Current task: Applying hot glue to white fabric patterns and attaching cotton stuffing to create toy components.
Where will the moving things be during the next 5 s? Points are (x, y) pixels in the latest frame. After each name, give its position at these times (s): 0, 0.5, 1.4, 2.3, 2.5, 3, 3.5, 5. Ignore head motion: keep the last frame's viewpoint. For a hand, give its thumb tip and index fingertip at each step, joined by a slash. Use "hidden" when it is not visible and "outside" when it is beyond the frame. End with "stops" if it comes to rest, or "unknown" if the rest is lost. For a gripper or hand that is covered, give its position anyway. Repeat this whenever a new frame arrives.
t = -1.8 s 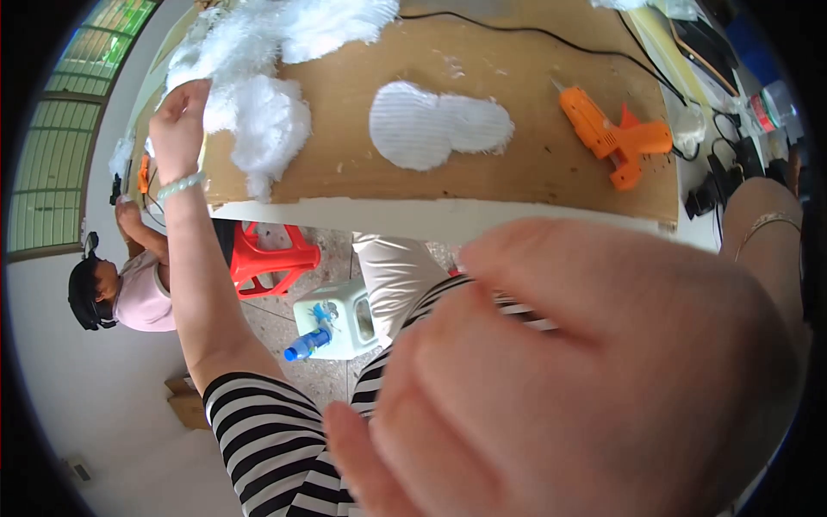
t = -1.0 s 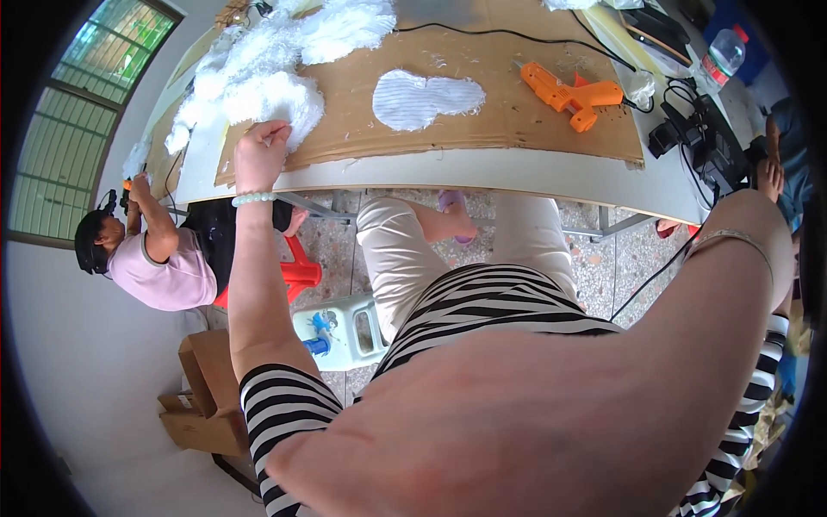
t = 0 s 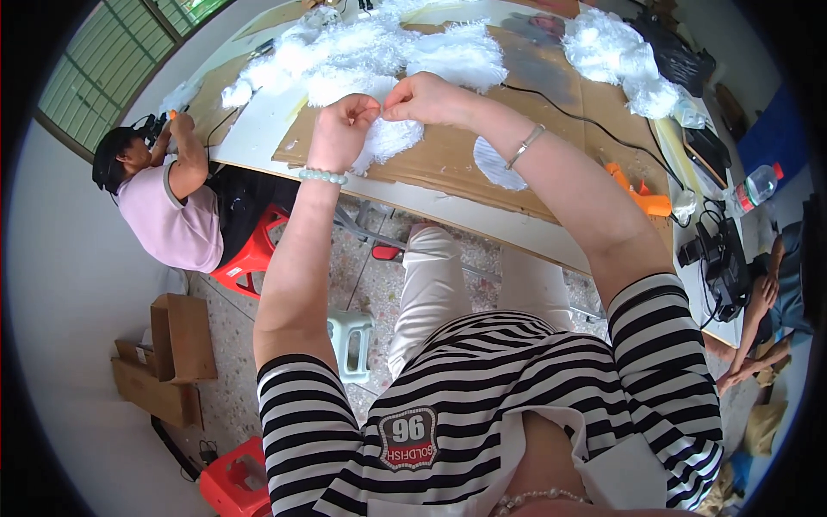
white fuzzy fabric cutout: (392, 131) (386, 122) (436, 37) (442, 56) stops
white fuzzy fabric cutout: hidden hidden (387, 101) (387, 101) (387, 101) (379, 111) (383, 109) (417, 48)
left hand: (373, 110)/(373, 109) (394, 143)/(383, 133) (414, 159)/(408, 134) (366, 148)/(364, 141) (336, 149)/(340, 147) (395, 153)/(386, 138) (396, 137)/(385, 131) (412, 154)/(403, 128)
right hand: (388, 115)/(388, 111) (386, 114)/(389, 117) outside/(434, 5) (406, 69)/(403, 63) (390, 135)/(392, 130) (391, 124)/(397, 131) (396, 92)/(396, 100) (435, 8)/(429, 14)

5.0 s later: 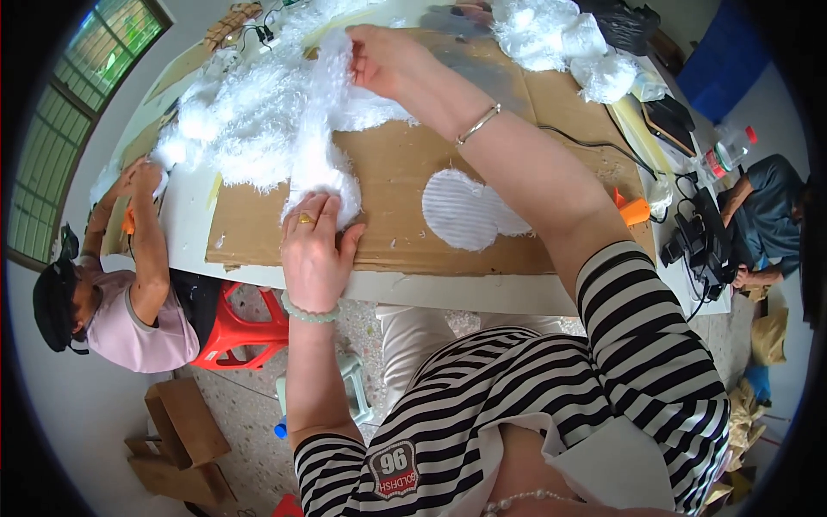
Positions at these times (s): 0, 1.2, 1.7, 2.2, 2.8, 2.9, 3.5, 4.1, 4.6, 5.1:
white fuzzy fabric cutout: (327, 90) (370, 97) (370, 97) (370, 97) hidden hidden hidden hidden hidden hidden
white fuzzy fabric cutout: hidden (321, 205) (324, 114) (411, 19) (366, 85) (366, 85) (366, 85) (366, 85) (366, 85) hidden
white fuzzy fabric cutout: hidden hidden hidden (320, 185) (318, 198) (316, 197) (315, 188) (421, 21) (393, 22) (413, 14)
left hand: (353, 225)/(334, 199) (291, 201)/(286, 195) (343, 227)/(333, 209) (313, 221)/(310, 213) (302, 227)/(299, 219) (298, 217)/(297, 209) (337, 223)/(322, 209) (342, 229)/(332, 218) (335, 223)/(316, 210) (423, 40)/(397, 32)
right hand: (340, 29)/(334, 38) (310, 194)/(318, 190) (337, 53)/(334, 57) (407, 1)/(411, 2) (313, 177)/(313, 166) (318, 213)/(321, 202) (309, 158)/(313, 161) outside outside outside

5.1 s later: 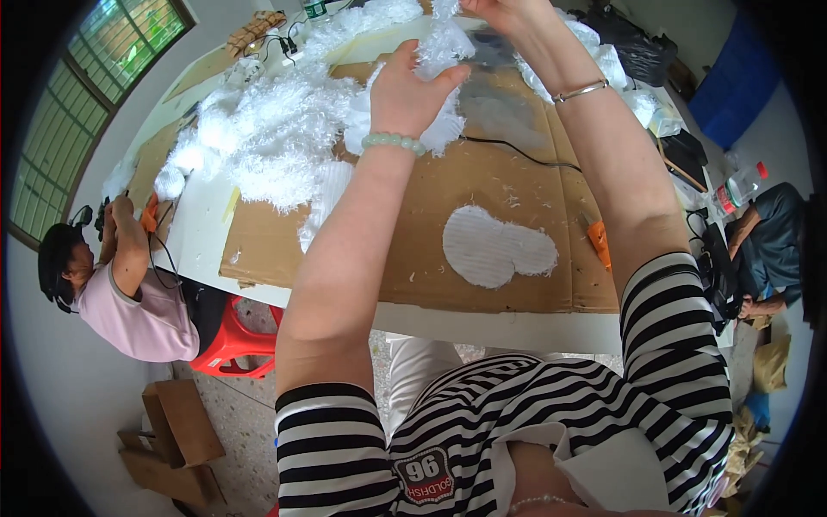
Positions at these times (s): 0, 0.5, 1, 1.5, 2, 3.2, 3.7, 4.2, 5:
white fuzzy fabric cutout: (442, 41) (382, 99) (312, 143) (344, 111) (382, 51) (381, 133) stops
white fuzzy fabric cutout: (328, 200) (328, 200) (328, 200) (328, 200) (328, 200) (322, 248) (330, 226) (331, 218) (339, 170)
left hand: (452, 70)/(426, 59) (348, 113)/(353, 104) (291, 133)/(294, 138) (324, 117)/(329, 103) (341, 69)/(350, 53) (307, 277)/(304, 269) (353, 282)/(345, 264) (352, 259)/(342, 243) (361, 268)/(359, 255)
right hand: outside outside outside/(422, 10) (360, 90)/(348, 97) (425, 42)/(414, 38) (346, 243)/(340, 230) (353, 231)/(356, 232) (349, 221)/(354, 223) (339, 116)/(337, 123)

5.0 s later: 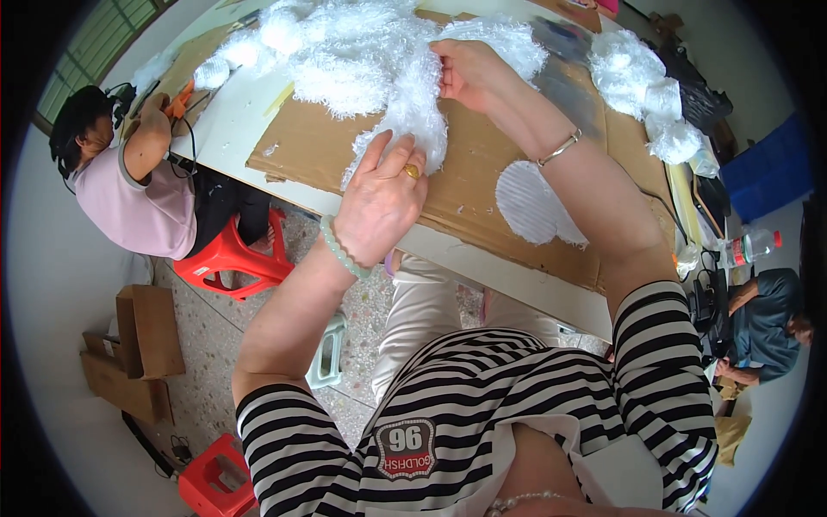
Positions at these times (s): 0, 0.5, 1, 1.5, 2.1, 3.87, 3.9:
white fuzzy fabric cutout: (416, 90) (523, 7) (479, 64) (479, 64) (479, 64) hidden hidden
white fuzzy fabric cutout: hidden (405, 117) (405, 117) (377, 145) (389, 137) (480, 63) (480, 63)
left hand: (410, 187)/(412, 175) (386, 188)/(392, 176) (393, 193)/(403, 176) (356, 189)/(353, 179) (390, 185)/(389, 162) (370, 181)/(359, 171) (371, 181)/(361, 170)
right hand: (427, 46)/(423, 51) outside (472, 17)/(477, 20) (397, 168)/(402, 156) (403, 147)/(408, 153) (399, 165)/(411, 155) (398, 168)/(409, 158)

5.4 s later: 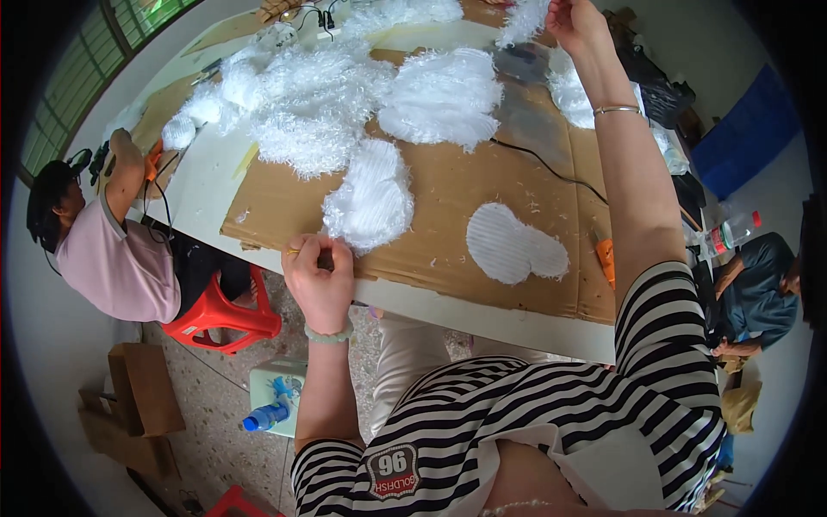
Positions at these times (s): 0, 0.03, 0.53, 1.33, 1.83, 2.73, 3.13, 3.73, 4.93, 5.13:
white fuzzy fabric cutout: (523, 21) (506, 22) (433, 101) (427, 110) (435, 99) (435, 99) hidden hidden hidden hidden
white fuzzy fabric cutout: (370, 194) (358, 202) (361, 198) (353, 201) (359, 180) (504, 48) (419, 129) (419, 129) hidden hidden
white fuzzy fabric cutout: hidden hidden hidden hidden hidden (363, 208) (363, 208) (353, 217) (438, 91) (432, 121)
left hand: (326, 251)/(324, 254) (325, 252)/(323, 254) (323, 227)/(323, 223) (296, 223)/(298, 214) (321, 171)/(332, 171) (384, 246)/(377, 224) (332, 243)/(327, 231) (331, 223)/(319, 220) (344, 238)/(337, 224) (337, 238)/(323, 217)
right hand: outside outside (412, 41)/(410, 46) (408, 105)/(405, 95) (365, 182)/(379, 173) outside (416, 93)/(399, 72) (361, 201)/(370, 206) (458, 39)/(452, 33) (393, 113)/(382, 94)

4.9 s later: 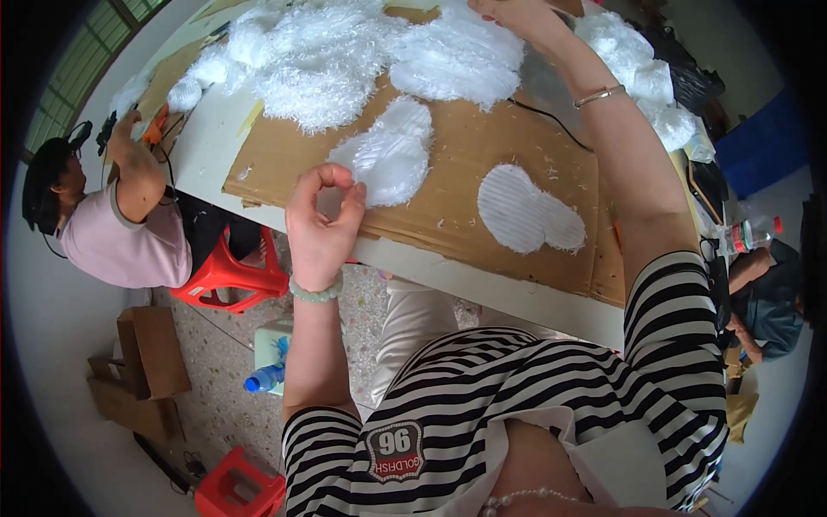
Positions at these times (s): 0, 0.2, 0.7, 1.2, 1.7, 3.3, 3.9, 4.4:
white fuzzy fabric cutout: (460, 45) (451, 71) (451, 71) (451, 71) hidden hidden hidden hidden
white fuzzy fabric cutout: (390, 153) (390, 153) (413, 67) (529, 12) (438, 65) stops
white fuzzy fabric cutout: hidden hidden hidden (379, 154) (379, 154) (369, 167) (390, 122) outside
left hand: (352, 193)/(344, 178) (344, 194)/(330, 170) (361, 206)/(363, 175) (369, 202)/(367, 195) (369, 179)/(370, 173) (379, 196)/(376, 187) (403, 201)/(390, 179) (399, 205)/(390, 187)
right hand: outside (410, 64)/(399, 45) (437, 21)/(441, 32) outside (420, 36)/(416, 35) (382, 132)/(380, 136) (414, 81)/(407, 89) outside

